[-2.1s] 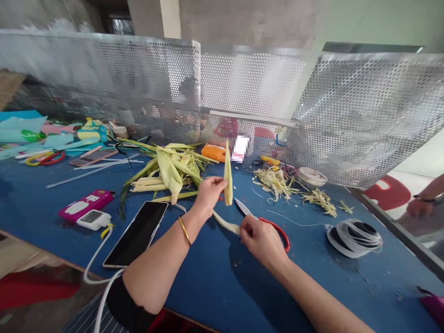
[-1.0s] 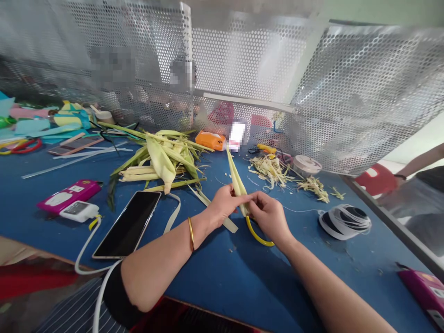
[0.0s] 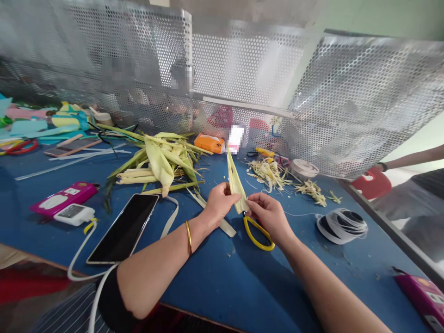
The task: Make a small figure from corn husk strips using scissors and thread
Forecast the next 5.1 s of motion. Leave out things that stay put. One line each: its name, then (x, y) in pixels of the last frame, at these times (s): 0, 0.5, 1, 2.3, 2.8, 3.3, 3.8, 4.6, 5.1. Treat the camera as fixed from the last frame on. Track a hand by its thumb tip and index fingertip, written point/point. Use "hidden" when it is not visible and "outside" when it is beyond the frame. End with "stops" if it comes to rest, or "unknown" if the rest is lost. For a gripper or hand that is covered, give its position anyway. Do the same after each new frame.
pointed corn husk leaf: (236, 183) (241, 183) (240, 183) (244, 180) (242, 179) (241, 171) (239, 173) (216, 164) (230, 168)
pale corn husk strip: hidden hidden hidden hidden hidden (252, 192) (300, 181) (320, 152) (229, 181)
left hand: (241, 197)/(239, 192) (246, 193)/(244, 193) (245, 193)/(244, 193) (243, 197)/(241, 194) (247, 198)/(248, 196) (237, 190)/(238, 194) (228, 187)/(228, 191) (229, 176)/(226, 183) (246, 187)/(237, 197)
right hand: (245, 200)/(248, 202) (251, 197)/(252, 196) (247, 201)/(248, 200) (246, 198)/(248, 203) (246, 198)/(250, 207) (254, 197)/(258, 204) (305, 184)/(317, 195) (320, 181)/(324, 189) (249, 198)/(253, 206)

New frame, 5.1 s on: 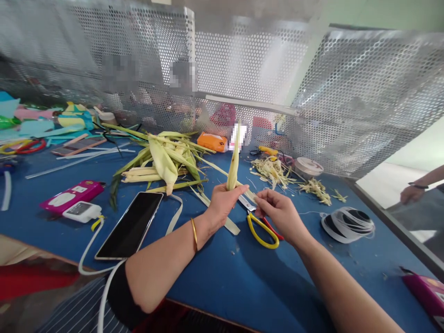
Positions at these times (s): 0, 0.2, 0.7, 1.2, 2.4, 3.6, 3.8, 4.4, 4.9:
red and yellow handled scissors: (258, 223) (258, 223) (258, 223) (258, 223) (259, 213) (261, 215) (261, 221) (266, 236) (266, 236)
pointed corn husk leaf: (234, 166) (233, 167) (239, 169) (224, 163) (195, 169) (210, 165) (227, 166) (244, 172) (247, 175)
pale corn husk strip: (232, 179) (240, 187) (228, 181) (237, 185) (220, 174) (230, 182) (233, 187) (242, 193) (243, 221)
left hand: (250, 185)/(241, 195) (248, 184)/(238, 196) (252, 188)/(240, 200) (240, 182)/(230, 192) (219, 172)/(218, 174) (233, 179)/(234, 183) (242, 187)/(240, 194) (252, 191)/(246, 201) (251, 190)/(255, 190)
right hand: (253, 196)/(257, 204) (259, 192)/(261, 199) (256, 196)/(257, 199) (286, 194)/(286, 188) (246, 218)/(250, 202) (254, 211)/(258, 204) (263, 220)/(267, 217) (260, 205)/(260, 211) (251, 209)/(249, 209)

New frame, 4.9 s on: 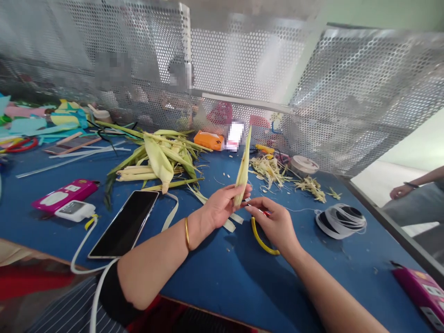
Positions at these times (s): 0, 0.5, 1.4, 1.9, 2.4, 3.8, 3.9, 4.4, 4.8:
pointed corn husk leaf: (243, 173) (243, 175) (241, 179) (239, 179) (240, 179) (237, 181) (238, 183) (240, 182) (236, 182)
left hand: (246, 188)/(251, 188) (247, 188)/(252, 190) (262, 200)/(257, 201) (257, 200)/(253, 197) (249, 201)/(251, 198) (251, 203)/(255, 204) (250, 204)/(254, 205) (248, 209)/(249, 209) (250, 206)/(255, 202)
right hand: (246, 207)/(244, 207) (246, 209)/(239, 204) (251, 207)/(248, 211) (254, 202)/(249, 203) (252, 200)/(250, 205) (252, 202)/(253, 207) (252, 202)/(253, 207) (252, 208)/(252, 214) (253, 206)/(254, 210)

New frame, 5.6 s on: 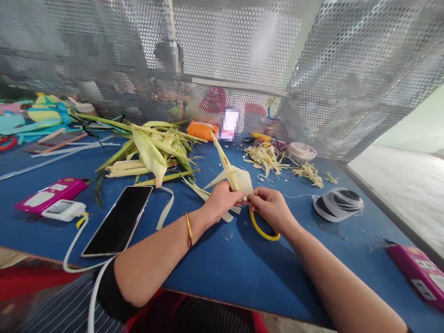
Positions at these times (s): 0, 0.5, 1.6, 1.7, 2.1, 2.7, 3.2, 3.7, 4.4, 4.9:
red and yellow handled scissors: (257, 220) (257, 220) (257, 220) (257, 220) (257, 220) (257, 220) (255, 211) (267, 193) (260, 199) (259, 199)
pointed corn husk leaf: (230, 170) (233, 171) (210, 156) (208, 155) (204, 153) (203, 159) stops
pale corn husk strip: hidden (246, 176) (297, 156) (286, 157) (261, 168) (221, 167) (235, 178) (224, 167) (230, 173) (229, 174)
left hand: (245, 196)/(249, 191) (243, 190)/(247, 191) (220, 173)/(219, 177) (218, 170)/(218, 174) (212, 164)/(204, 145) (250, 194)/(251, 190) (231, 179)/(231, 186) (224, 167)/(225, 174) (227, 172)/(228, 179) (227, 172)/(227, 180)
right hand: (247, 196)/(251, 203) (250, 196)/(255, 204) (289, 175)/(292, 181) (274, 179)/(277, 186) (258, 192)/(266, 199) (256, 199)/(258, 206) (266, 215)/(260, 204) (255, 193)/(255, 183) (247, 197)/(246, 191) (247, 197)/(246, 192)

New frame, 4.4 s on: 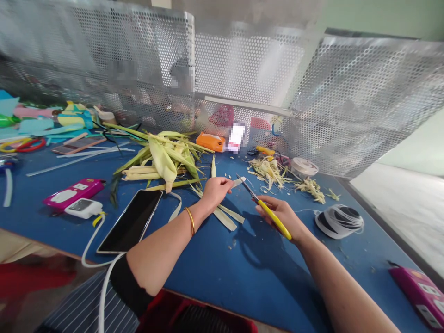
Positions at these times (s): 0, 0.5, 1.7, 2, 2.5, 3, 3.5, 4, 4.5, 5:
red and yellow handled scissors: (266, 208) (265, 208) (248, 222) stops
pale corn husk strip: (224, 218) (224, 218) (224, 218) (224, 218) (224, 218) (224, 218) (224, 218) (224, 218) (222, 217) (252, 175)
pale corn husk strip: (232, 214) (232, 214) (232, 214) (232, 214) (232, 214) (232, 214) (246, 177) (233, 177) (211, 168) (216, 166)
pale corn husk strip: (236, 183) (235, 184) (248, 201) (250, 199) (246, 203) (245, 191) (245, 179) (231, 178) hidden hidden
left hand: (234, 182)/(234, 189) (234, 182)/(233, 190) (249, 205)/(244, 210) (248, 198)/(243, 211) (240, 201)/(240, 205) (224, 170)/(224, 171) (246, 183)/(239, 200) (247, 190)/(251, 197) (222, 175)/(222, 179) (233, 174)/(237, 182)
right hand: (252, 206)/(251, 201) (252, 207)/(251, 203) (254, 202)/(254, 209) (256, 205)/(252, 195) (252, 207)/(248, 210) (238, 216)/(241, 216) (249, 194)/(252, 204) (243, 197)/(245, 212) (229, 223)/(234, 225) (253, 193)/(258, 202)

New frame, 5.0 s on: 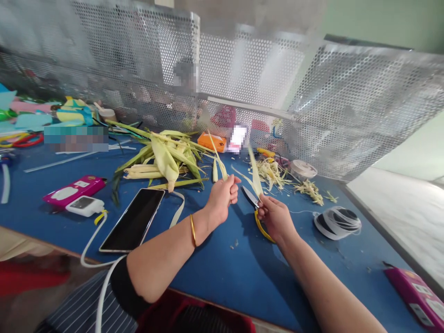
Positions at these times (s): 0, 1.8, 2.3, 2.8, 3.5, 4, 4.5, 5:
pale corn husk strip: (255, 176) (245, 177) (247, 177) (255, 174) (276, 195) (264, 199) (262, 200) (259, 202)
pale corn husk strip: (221, 166) (236, 178) (238, 179) hidden hidden hidden hidden hidden
left hand: (236, 175)/(240, 182) (246, 192)/(249, 195) (246, 191)/(250, 196) (252, 182)/(253, 198) (264, 198)/(259, 211) (256, 197)/(259, 201) (255, 202)/(254, 211) (256, 200)/(251, 210)

